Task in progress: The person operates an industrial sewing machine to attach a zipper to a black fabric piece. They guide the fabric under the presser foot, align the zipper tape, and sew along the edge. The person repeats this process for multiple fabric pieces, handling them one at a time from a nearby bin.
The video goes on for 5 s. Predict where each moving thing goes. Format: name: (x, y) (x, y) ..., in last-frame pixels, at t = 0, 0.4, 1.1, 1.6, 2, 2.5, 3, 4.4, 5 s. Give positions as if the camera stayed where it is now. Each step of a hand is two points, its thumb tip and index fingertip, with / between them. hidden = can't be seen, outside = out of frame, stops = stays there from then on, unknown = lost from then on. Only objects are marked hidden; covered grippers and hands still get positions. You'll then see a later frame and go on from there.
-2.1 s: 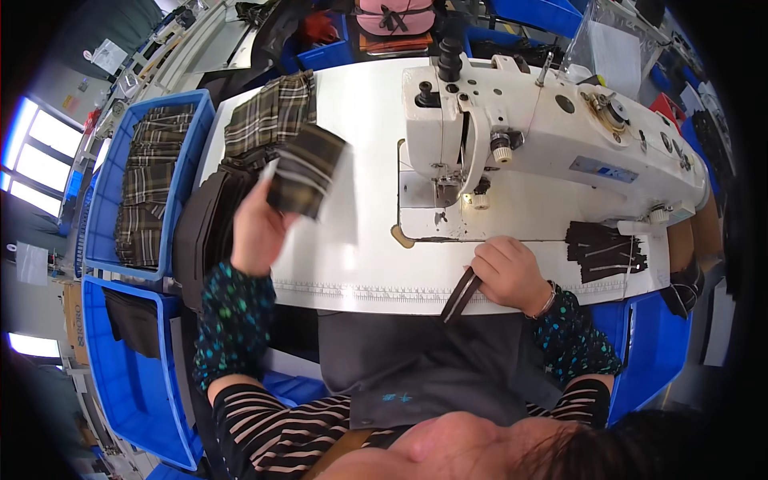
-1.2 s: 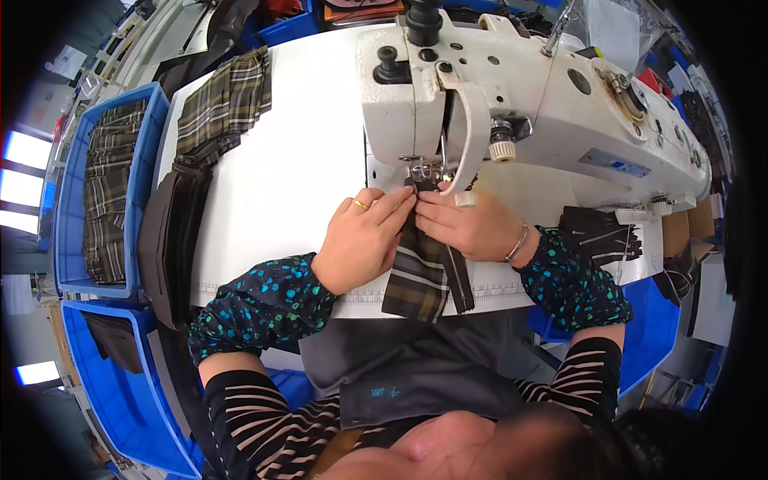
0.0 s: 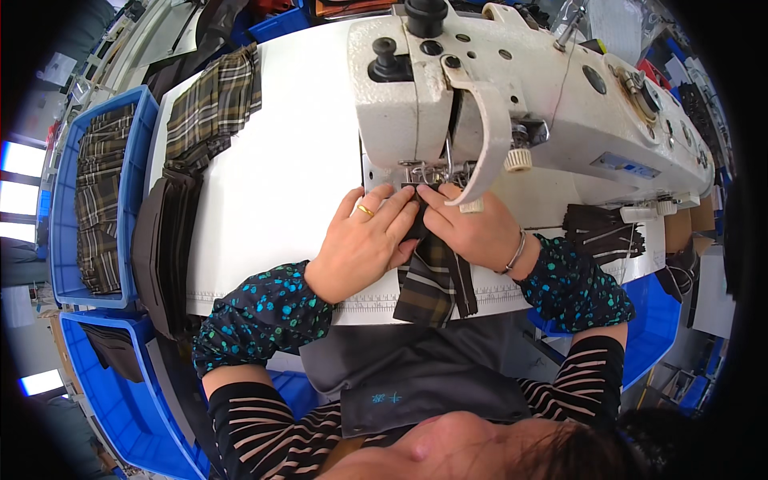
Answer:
plaid fabric piece: (426, 260) (427, 247) (423, 230) (426, 237) (423, 240) (422, 257) (434, 253) stops
dark zipper with metal teeth: (458, 260) (457, 248) (453, 229) (455, 239) (449, 285) (425, 260) (427, 248) stops
left hand: (403, 241)/(418, 201) (404, 228)/(408, 187) (394, 321)/(413, 299) (408, 268)/(413, 229) (414, 258)/(413, 202) (409, 261)/(410, 199) (412, 268)/(410, 205) (415, 273)/(403, 198) (419, 274)/(408, 199)
right hand: (440, 224)/(433, 213) (437, 205)/(430, 200) (438, 315)/(427, 298) (426, 328)/(426, 303) (445, 266)/(440, 254) (427, 248)/(415, 223) (439, 246)/(427, 199) (431, 258)/(420, 194) (434, 260)/(426, 198)

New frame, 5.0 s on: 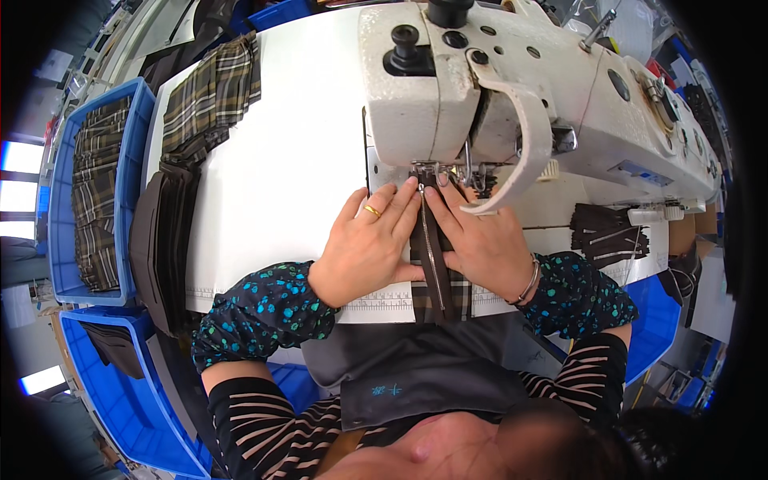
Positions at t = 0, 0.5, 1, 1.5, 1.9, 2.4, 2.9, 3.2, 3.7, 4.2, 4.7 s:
plaid fabric piece: (444, 248) (445, 246) (448, 245) (454, 225) (454, 226) (455, 226) (455, 228) (453, 226) (453, 274) (442, 241) (442, 241)
dark zipper with metal teeth: (430, 246) (435, 243) (435, 240) (428, 227) (426, 229) stops
left hand: (424, 270)/(414, 194) (427, 262)/(417, 186) (426, 257)/(416, 183) (410, 296)/(420, 265) (416, 299)/(425, 285) (418, 310)/(426, 297) (411, 319)/(426, 307) (415, 318)/(426, 305) (415, 322)/(426, 308) (180, 236)/(163, 222) (135, 243)/(132, 246)
right hand: (439, 256)/(432, 193) (444, 246)/(435, 186) (446, 239)/(436, 186) (447, 295)/(441, 276) (435, 313)/(433, 297) (434, 315)/(435, 308) (437, 321)/(441, 310) (441, 308)/(443, 291) (426, 264)/(424, 200) stops

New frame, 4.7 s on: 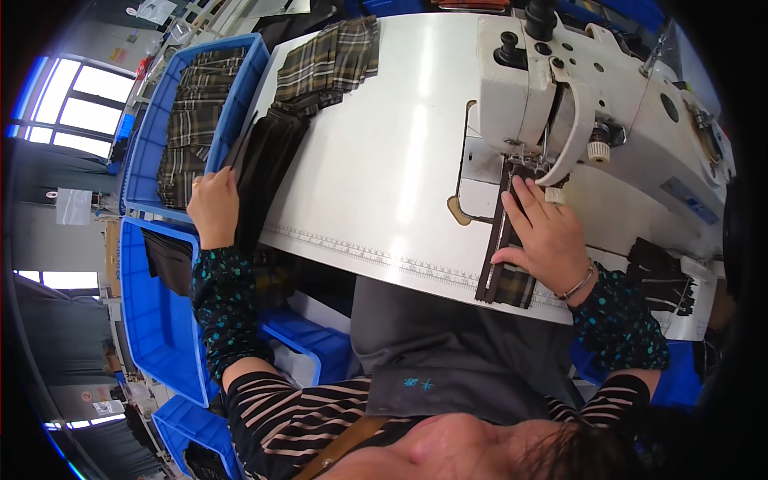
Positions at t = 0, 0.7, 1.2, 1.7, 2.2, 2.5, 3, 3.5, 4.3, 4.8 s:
plaid fabric piece: (514, 241) (511, 276) (510, 279) (512, 282) (514, 281) (514, 280) (518, 282) (518, 286) (522, 291) (523, 292)
dark zipper with metal teeth: (499, 232) (496, 235) (489, 246) (493, 247) (491, 246) (493, 247) (493, 251) (495, 250) (501, 237) (504, 237)
black fabric panel with slit: (240, 180) (443, 227) (444, 255) (446, 255) (450, 258) (454, 259) (456, 255) (457, 254) (465, 230) (468, 229)
left hand: (228, 170)/(224, 172) (487, 257)/(493, 228) (477, 233)/(494, 194) (489, 205)/(502, 180) (484, 196)/(493, 161) (489, 227)/(508, 184) (490, 219)/(511, 180) (491, 205)/(502, 176) (488, 223)/(499, 185) (487, 218)/(504, 184)
right hand: (498, 260)/(507, 195) (492, 263)/(507, 203) (493, 261)/(509, 205) (494, 261)/(511, 212) (499, 256)/(510, 208) (508, 257)/(512, 205) (506, 253)/(516, 221) (508, 257)/(511, 211) stops

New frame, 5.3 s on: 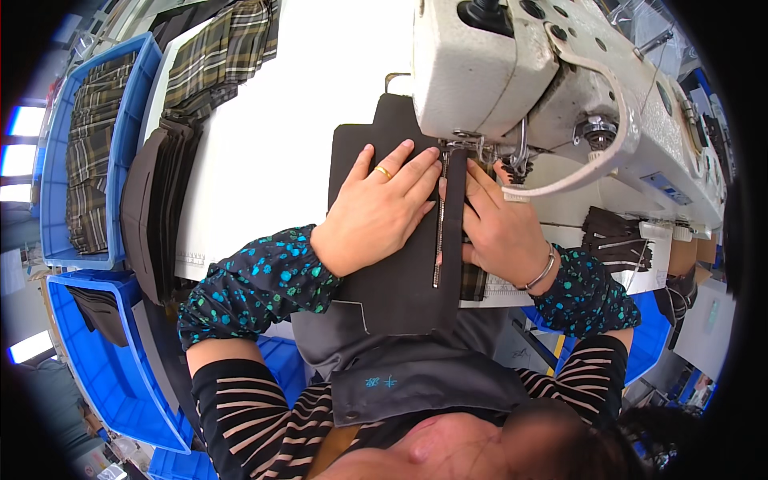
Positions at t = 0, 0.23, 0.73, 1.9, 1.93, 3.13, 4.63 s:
plaid fabric piece: (473, 280) (474, 277) (474, 260) (472, 268) (472, 268) (477, 222) (476, 223)
left hand: (422, 204)/(434, 164) (424, 203)/(435, 165) (429, 209)/(433, 164) (420, 311)/(429, 269) (418, 319)/(427, 280) (388, 284)/(405, 273) (405, 312)/(435, 289)
right hand: (446, 253)/(446, 189) (458, 242)/(454, 196) (452, 226)/(454, 168) (466, 247)/(470, 212) (470, 257)/(475, 228) (452, 302)/(448, 284) (446, 310)/(457, 312)

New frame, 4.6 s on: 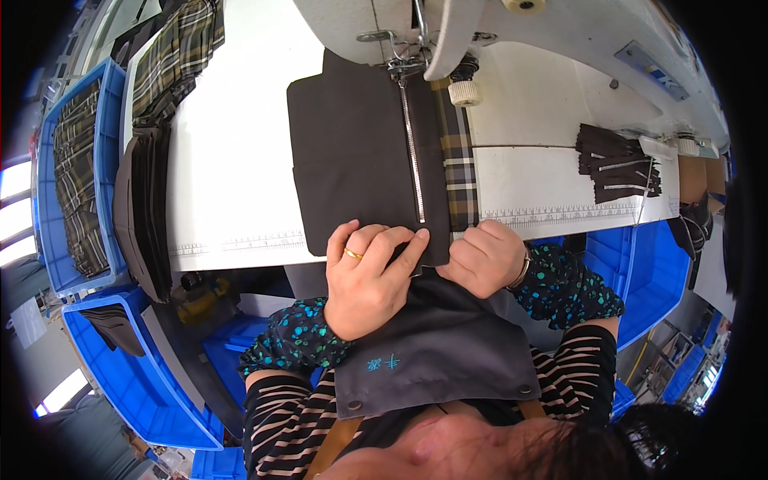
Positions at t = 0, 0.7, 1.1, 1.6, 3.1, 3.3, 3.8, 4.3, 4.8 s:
plaid fabric piece: (457, 160) (458, 161) (457, 160) (459, 161) (464, 221) (464, 221) (463, 223) (463, 222) (464, 216)
left hand: (398, 265)/(424, 235) (401, 266)/(423, 237) (402, 266)/(423, 235) (405, 271)/(422, 236) (406, 261)/(421, 237) (408, 259)/(420, 239) (404, 263)/(421, 241) (401, 240)/(411, 222) (402, 198)/(396, 118)
right hand: (442, 257)/(455, 258) (442, 260)/(454, 260) (443, 260)/(454, 261) (446, 266)/(458, 267) (416, 185)/(414, 138) (415, 184)/(415, 138) (413, 184)/(415, 138) (422, 203)/(413, 139) (422, 196)/(414, 128)

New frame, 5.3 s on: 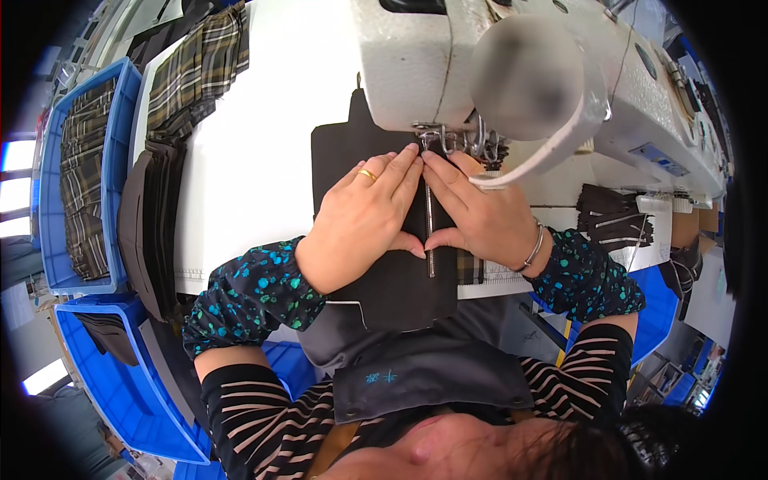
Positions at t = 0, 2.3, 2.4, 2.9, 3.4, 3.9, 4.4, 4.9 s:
plaid fabric piece: (470, 265) (481, 202) (481, 205) (483, 204) (483, 204) (481, 204) (479, 205) (469, 230)
left hand: (410, 249)/(415, 160) (431, 213)/(425, 144) (432, 213)/(427, 144) (431, 211)/(426, 144) (430, 210)/(427, 143) (430, 211)/(428, 143) (431, 215)/(427, 143) (420, 219)/(414, 144)

